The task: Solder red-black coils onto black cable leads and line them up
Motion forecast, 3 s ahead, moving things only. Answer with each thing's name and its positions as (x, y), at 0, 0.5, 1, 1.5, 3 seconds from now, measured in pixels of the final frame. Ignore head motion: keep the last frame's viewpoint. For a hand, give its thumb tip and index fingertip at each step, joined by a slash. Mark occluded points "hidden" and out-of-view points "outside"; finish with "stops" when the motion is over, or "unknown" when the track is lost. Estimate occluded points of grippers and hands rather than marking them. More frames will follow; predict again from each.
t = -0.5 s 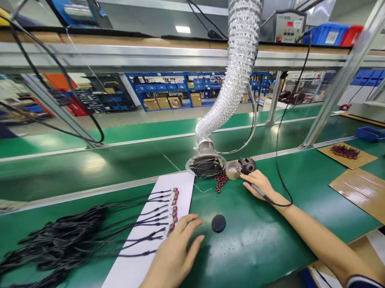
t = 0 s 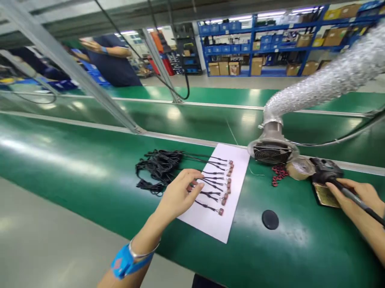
soldering iron: (337, 194) (335, 181) (335, 181) (335, 181) hidden
left hand: (202, 182)/(203, 178) (204, 191)/(208, 194) (209, 197)/(210, 198) (205, 196)/(209, 199) (211, 180)/(216, 182)

